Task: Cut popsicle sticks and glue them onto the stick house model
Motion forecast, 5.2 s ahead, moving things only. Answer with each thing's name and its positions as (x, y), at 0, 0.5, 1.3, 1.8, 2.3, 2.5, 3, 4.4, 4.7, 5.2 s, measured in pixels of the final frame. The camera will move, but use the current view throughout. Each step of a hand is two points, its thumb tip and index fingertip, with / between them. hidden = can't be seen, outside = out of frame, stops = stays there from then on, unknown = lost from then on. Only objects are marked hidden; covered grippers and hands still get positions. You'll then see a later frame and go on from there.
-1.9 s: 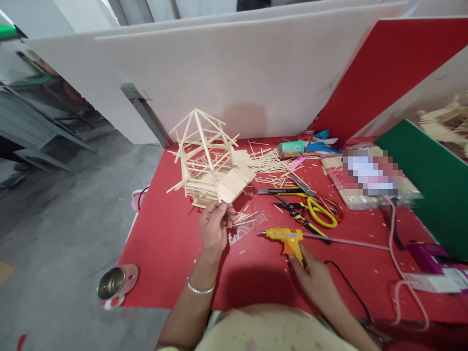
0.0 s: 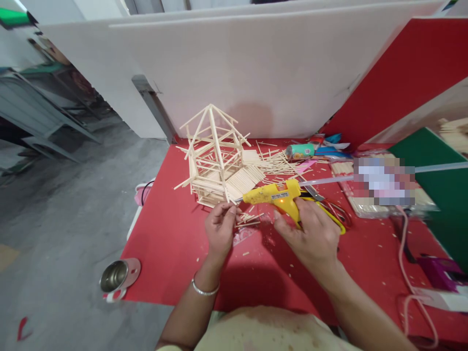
yellow hot glue gun: (280, 194) (280, 194) (284, 200) (323, 239) (298, 255) (299, 252) (303, 242) stops
right hand: (278, 213)/(291, 197) (280, 214)/(291, 198) (282, 219)/(297, 203) (313, 259)/(335, 243) (309, 262)/(313, 254) (278, 236)/(276, 232) (242, 208)/(239, 202) (244, 208)/(243, 199) (242, 209)/(238, 202) (241, 211)/(234, 203)

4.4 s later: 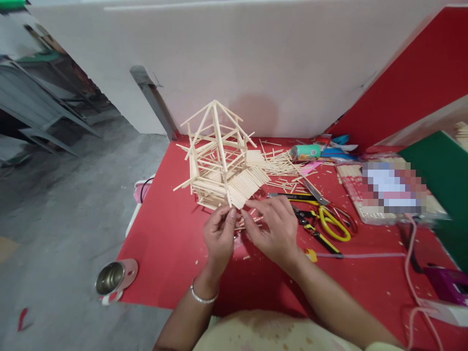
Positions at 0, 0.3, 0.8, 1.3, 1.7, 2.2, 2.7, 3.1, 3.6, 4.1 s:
right hand: (247, 214)/(247, 205) (245, 214)/(241, 208) (244, 216)/(237, 209) (245, 214)/(239, 205) (244, 216)/(235, 204) (245, 216)/(235, 204) (245, 217)/(233, 202) (246, 218)/(233, 202) (250, 215)/(241, 201) (270, 215)/(276, 230)

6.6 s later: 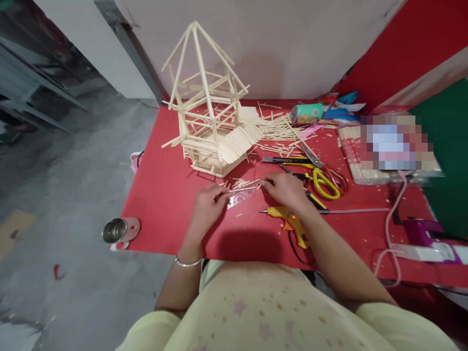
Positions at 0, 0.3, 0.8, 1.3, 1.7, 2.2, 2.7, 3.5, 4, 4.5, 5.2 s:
yellow hot glue gun: (287, 216) (287, 216) (287, 216) (287, 216) (287, 216) (287, 216) (287, 216) (299, 215) (298, 145) (275, 131) (314, 216)
short wooden stick piece: hidden (238, 209) (240, 193) (226, 165) (226, 163) (225, 163) (231, 181) (225, 177) (227, 171) (226, 168) (264, 199)
left hand: (228, 194)/(231, 196) (241, 215)/(241, 216) (240, 193)/(237, 196) (221, 167)/(217, 168) (223, 163)/(221, 166) (223, 163)/(221, 165) (228, 179)/(226, 181) (223, 177)/(224, 180) (227, 170)/(227, 176) (229, 170)/(227, 175) (265, 200)/(259, 203)
right hand: (263, 181)/(266, 183) (262, 194)/(260, 192) (247, 198)/(241, 195) (236, 174)/(231, 169) (234, 167)/(229, 162) (236, 170)/(228, 163) (256, 201)/(249, 194) (300, 228)/(304, 222) (273, 172)/(300, 176) (265, 163)/(283, 164) (302, 229)/(299, 231)

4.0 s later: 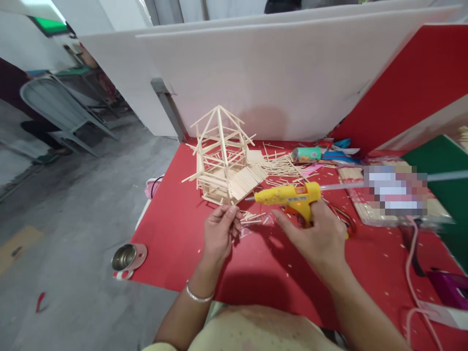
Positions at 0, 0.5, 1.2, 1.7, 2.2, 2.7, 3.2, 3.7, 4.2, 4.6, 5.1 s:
yellow hot glue gun: (295, 197) (277, 186) (319, 259) (318, 247) stops
yellow-handled scissors: (322, 207) (322, 207) (322, 207) (323, 209) (346, 224) (313, 220) (298, 236) (297, 239) stops
short wooden stick piece: (236, 207) (235, 204) (270, 236) (272, 232) (278, 221) (291, 224) (282, 217) stops
left hand: (236, 207)/(236, 211) (238, 207)/(236, 210) (270, 237)/(265, 240) (276, 233)/(269, 235) (281, 222)/(277, 227) (297, 228)/(294, 229) (288, 216)/(287, 216) (286, 221)/(290, 223) (283, 223)/(286, 228) (284, 224)/(287, 230) (287, 220)/(285, 226)
right hand: (277, 211)/(302, 217) (270, 203)/(287, 205) (311, 273)/(308, 275) (333, 219)/(336, 207) (326, 216)/(335, 203) (301, 220)/(300, 202) (292, 240)/(299, 214) (290, 244)/(295, 221) (291, 245)/(295, 223) (293, 245)/(293, 227) (296, 241)/(294, 237)

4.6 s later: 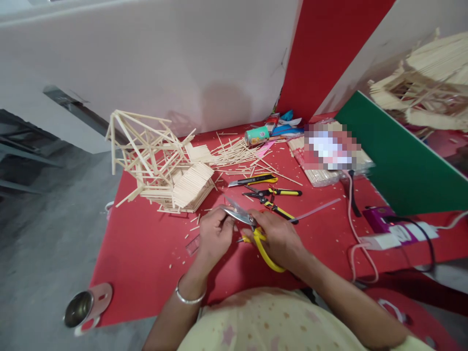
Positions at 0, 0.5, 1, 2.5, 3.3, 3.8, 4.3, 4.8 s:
yellow-handled scissors: (255, 227) (256, 223) (258, 215) (254, 220) (262, 205) (259, 202) (258, 205) (257, 206)
short wooden stick piece: (231, 214) (234, 211) (233, 205) (231, 209) (239, 193) (239, 189) stops
left hand: (234, 216)/(238, 222) (238, 210)/(239, 217) (236, 205)/(236, 209) (235, 210)/(237, 215) (244, 194)/(243, 197) (245, 187)/(244, 191) stops
right hand: (250, 232)/(248, 214) (254, 225)/(252, 222) (257, 221)/(252, 202) (253, 225)/(251, 210) (265, 207)/(257, 198) (262, 201)/(256, 191) (263, 204)/(257, 194) (261, 204)/(257, 198)

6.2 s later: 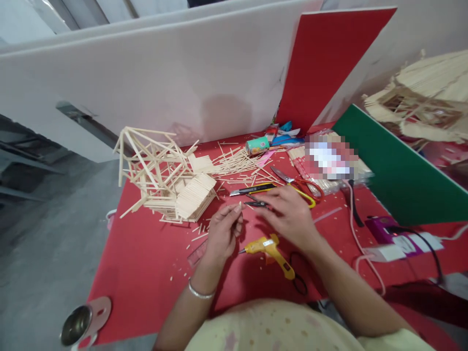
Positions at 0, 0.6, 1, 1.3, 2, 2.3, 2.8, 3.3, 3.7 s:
short wooden stick piece: (241, 204) (220, 223) (196, 226) (177, 223) (175, 220) (178, 219) (177, 223) (202, 236) (207, 241)
left hand: (240, 207)/(242, 208) (214, 219)/(221, 223) (186, 228)/(198, 231) (171, 228)/(178, 225) (172, 220)/(177, 227) (173, 221)/(178, 227) (174, 224)/(180, 232) (202, 240)/(203, 241) (207, 244)/(206, 241)
right hand: (262, 204)/(259, 195) (226, 225)/(221, 225) (204, 231)/(194, 226) (189, 226)/(178, 223) (187, 224)/(178, 219) (187, 224)/(179, 216) (189, 230)/(176, 226) (248, 248)/(242, 242) (280, 262)/(278, 248)

